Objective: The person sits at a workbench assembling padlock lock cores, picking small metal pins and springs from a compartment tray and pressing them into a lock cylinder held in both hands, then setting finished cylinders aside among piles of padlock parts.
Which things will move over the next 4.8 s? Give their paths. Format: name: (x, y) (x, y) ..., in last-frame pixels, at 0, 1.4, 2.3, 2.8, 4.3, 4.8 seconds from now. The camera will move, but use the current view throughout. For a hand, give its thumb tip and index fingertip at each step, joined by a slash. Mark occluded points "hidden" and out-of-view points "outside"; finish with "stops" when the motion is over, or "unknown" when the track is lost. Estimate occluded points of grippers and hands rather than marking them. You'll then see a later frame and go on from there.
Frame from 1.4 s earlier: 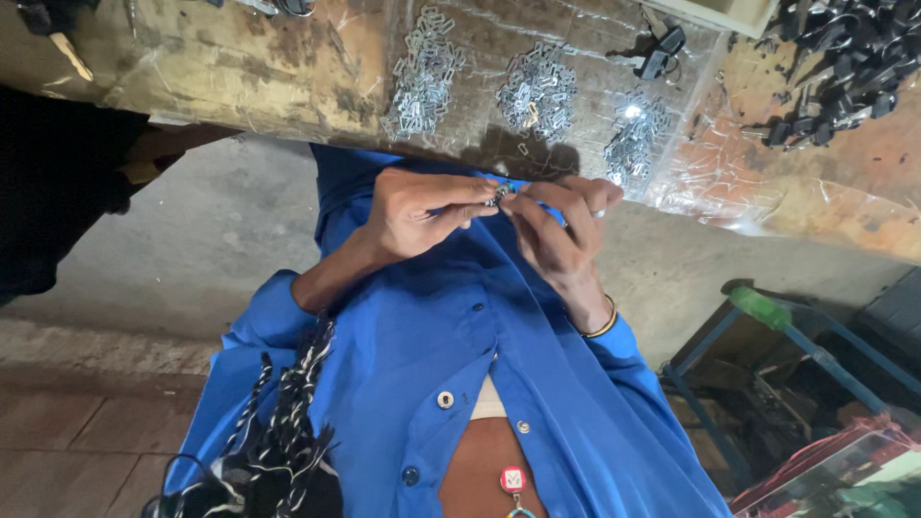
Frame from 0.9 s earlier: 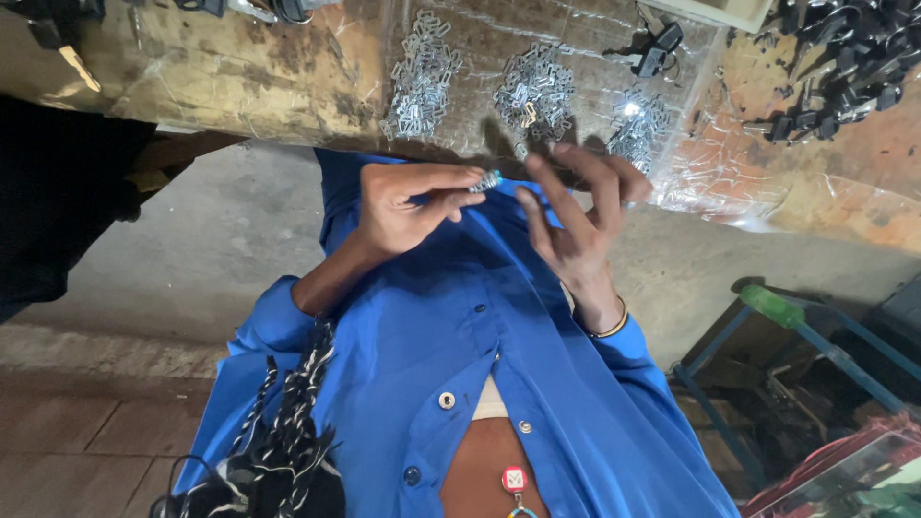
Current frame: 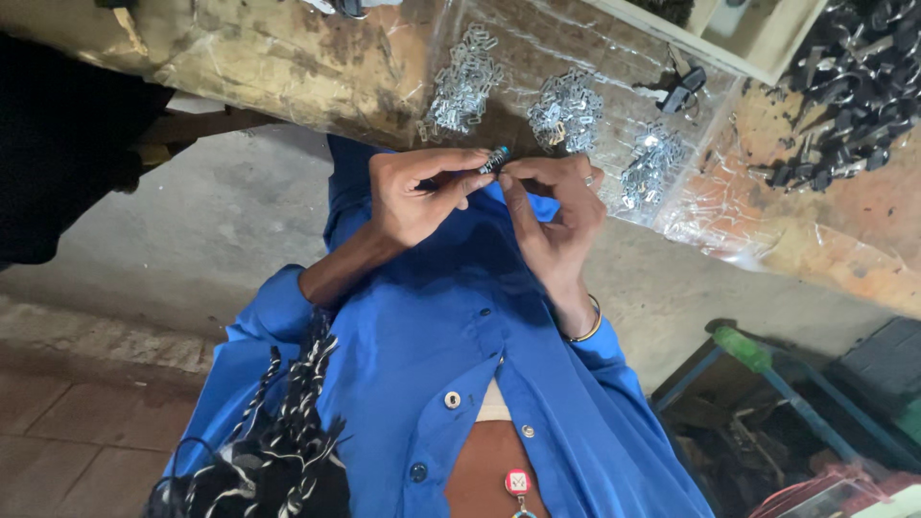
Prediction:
metal lock cylinder with blue cap: (494, 160) (518, 175) (529, 176) (526, 175) (521, 199) (515, 192)
black-headed keys on a ring: (679, 91) (679, 91) (679, 91) (679, 91) (686, 113) (574, 198)
left hand: (480, 177)/(480, 155) (506, 195)/(507, 171) (514, 193)/(516, 170) (513, 193)/(512, 169) (517, 205)/(526, 182) (510, 190)/(518, 173)
right hand: (506, 179)/(512, 170) (538, 188)/(547, 183) (599, 180)/(628, 151) (581, 192)/(623, 171) (678, 115)/(727, 111) (565, 208)/(581, 181)

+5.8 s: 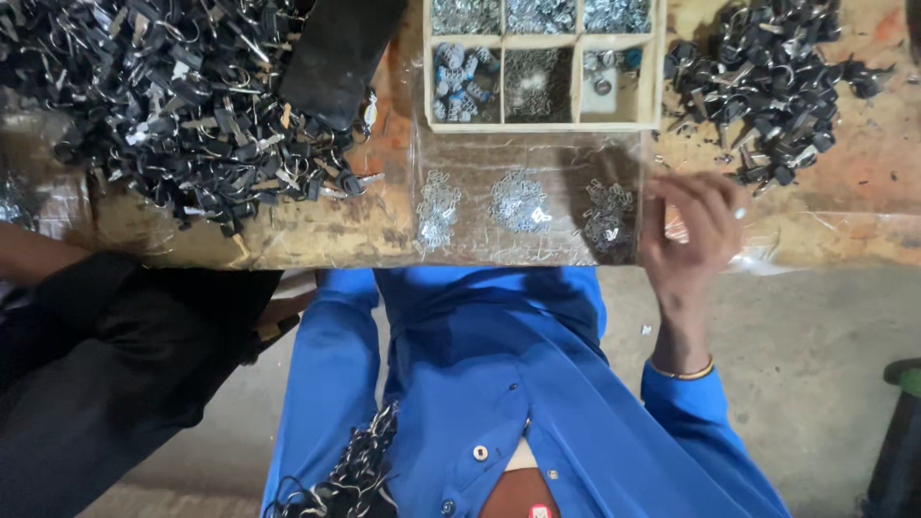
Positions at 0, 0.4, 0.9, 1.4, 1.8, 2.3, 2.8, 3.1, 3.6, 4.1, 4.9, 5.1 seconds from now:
left hand: (397, 202)/(377, 193) (402, 199)/(383, 188) (446, 211)/(432, 194) (479, 239)/(475, 219) (494, 260)/(494, 240) (526, 256)/(530, 236) (549, 210)/(546, 185) (560, 206)/(557, 177) (557, 242)/(561, 218) (605, 267)/(599, 236) (465, 89)/(468, 63) (483, 90)/(471, 72)
right hand: (656, 190)/(654, 187) (646, 209)/(652, 204) (649, 214)/(658, 205) (647, 214)/(654, 205) (651, 214)/(657, 203) (656, 210)/(660, 199) (655, 211)/(658, 199) (650, 206)/(655, 198) (667, 184)/(685, 158) outside (703, 73)/(698, 70) (726, 71)/(736, 72)

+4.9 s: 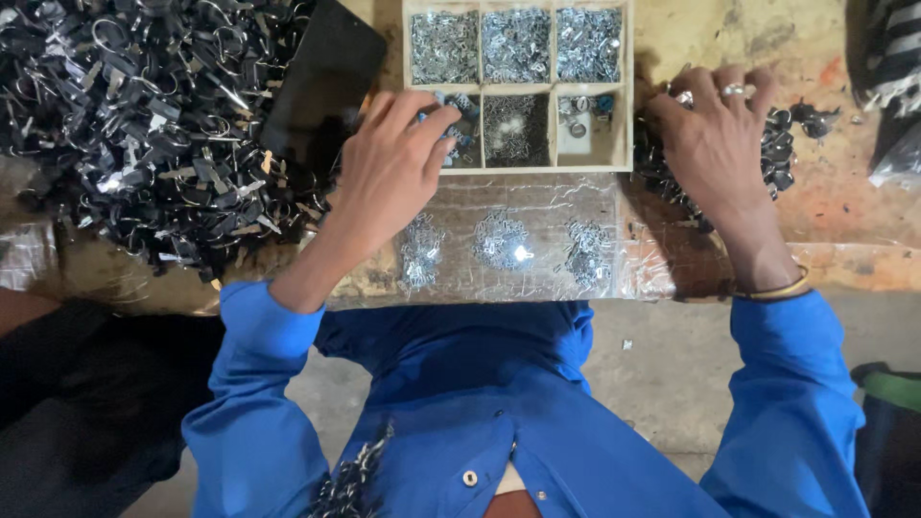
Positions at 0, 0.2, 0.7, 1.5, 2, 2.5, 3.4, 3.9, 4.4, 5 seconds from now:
metal lock cylinder with blue cap: hidden hidden hidden hidden hidden (459, 119) (491, 127) (487, 135) stops
black-headed keys on a ring: hidden (732, 130) (579, 195) (572, 191) stops
left hand: (449, 140)/(451, 117) (465, 138)/(453, 122) (458, 134)/(460, 126) (458, 150)/(455, 122) (459, 147)/(459, 120) (461, 132)/(453, 116) (485, 144)/(483, 121) (484, 147)/(480, 131) stops
right hand: (671, 121)/(666, 118) (692, 121)/(701, 122) (569, 202)/(575, 182) (506, 127)/(506, 100) (509, 128)/(509, 119) (502, 143)/(503, 130) (532, 106)/(526, 95) (502, 136)/(487, 121) stops

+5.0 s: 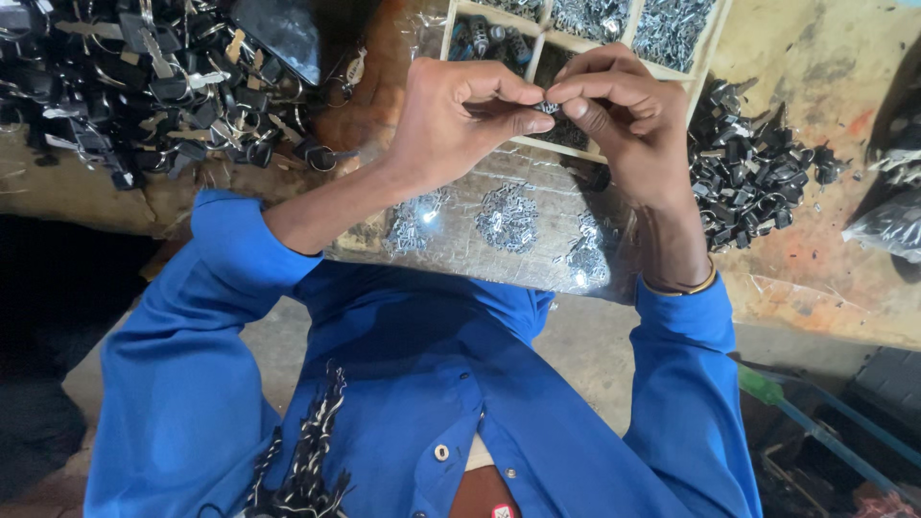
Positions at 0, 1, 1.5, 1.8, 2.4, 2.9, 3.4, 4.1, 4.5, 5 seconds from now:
right hand: (561, 110)/(556, 96) (599, 94)/(605, 75) (614, 84)/(621, 69) (605, 81)/(620, 77) (557, 105)/(552, 91) (557, 115)/(563, 101) (562, 107)/(561, 93) (573, 98)/(576, 86) (563, 103)/(564, 95) (586, 90)/(579, 70)

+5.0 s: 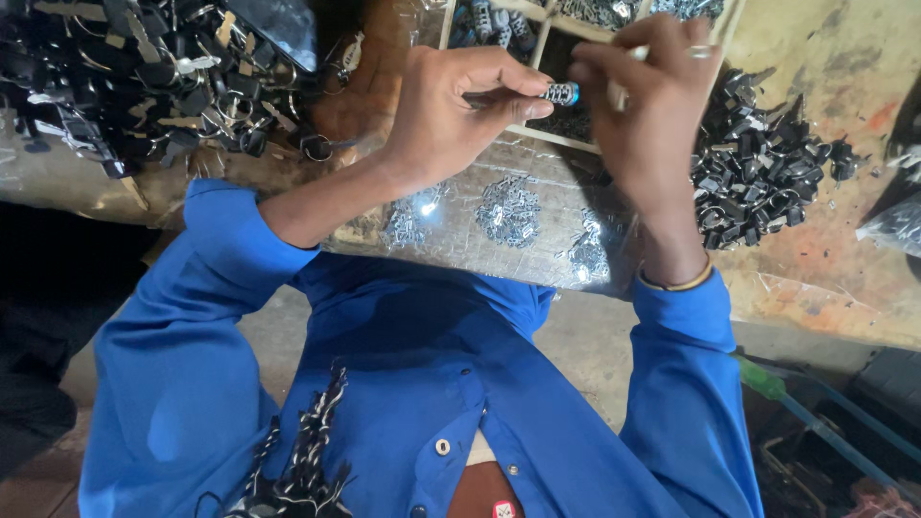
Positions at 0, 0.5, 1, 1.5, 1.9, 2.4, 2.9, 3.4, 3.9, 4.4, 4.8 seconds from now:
right hand: (592, 79)/(585, 59) (565, 99)/(567, 80) (582, 77)/(592, 74) (577, 90)/(582, 80) (566, 95)/(571, 79) (570, 90)/(570, 74) (563, 100)/(563, 86) (564, 111)/(560, 78) (567, 116)/(561, 93) (617, 145)/(620, 131) (591, 206)/(599, 196)

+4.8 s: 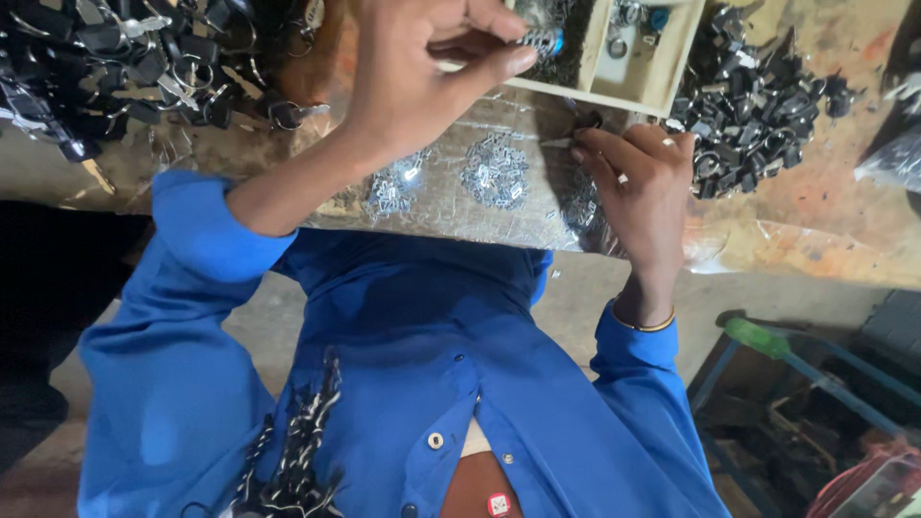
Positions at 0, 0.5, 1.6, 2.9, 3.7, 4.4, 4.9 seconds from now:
metal lock cylinder with blue cap: (541, 40) (443, 226) (454, 236) (408, 235) (445, 234) (447, 236) (481, 265)
left hand: (525, 52)/(516, 28) (435, 236)/(434, 214) (449, 253)/(443, 232) (400, 251)/(392, 235) (436, 253)/(430, 234) (436, 254)/(434, 233) (464, 273)/(469, 262)
right hand: (580, 156)/(587, 144) (532, 220)/(554, 203) (472, 246)/(479, 236) (453, 244)/(463, 231) (483, 238)/(494, 206) (461, 244)/(472, 237) (524, 258)/(540, 237)

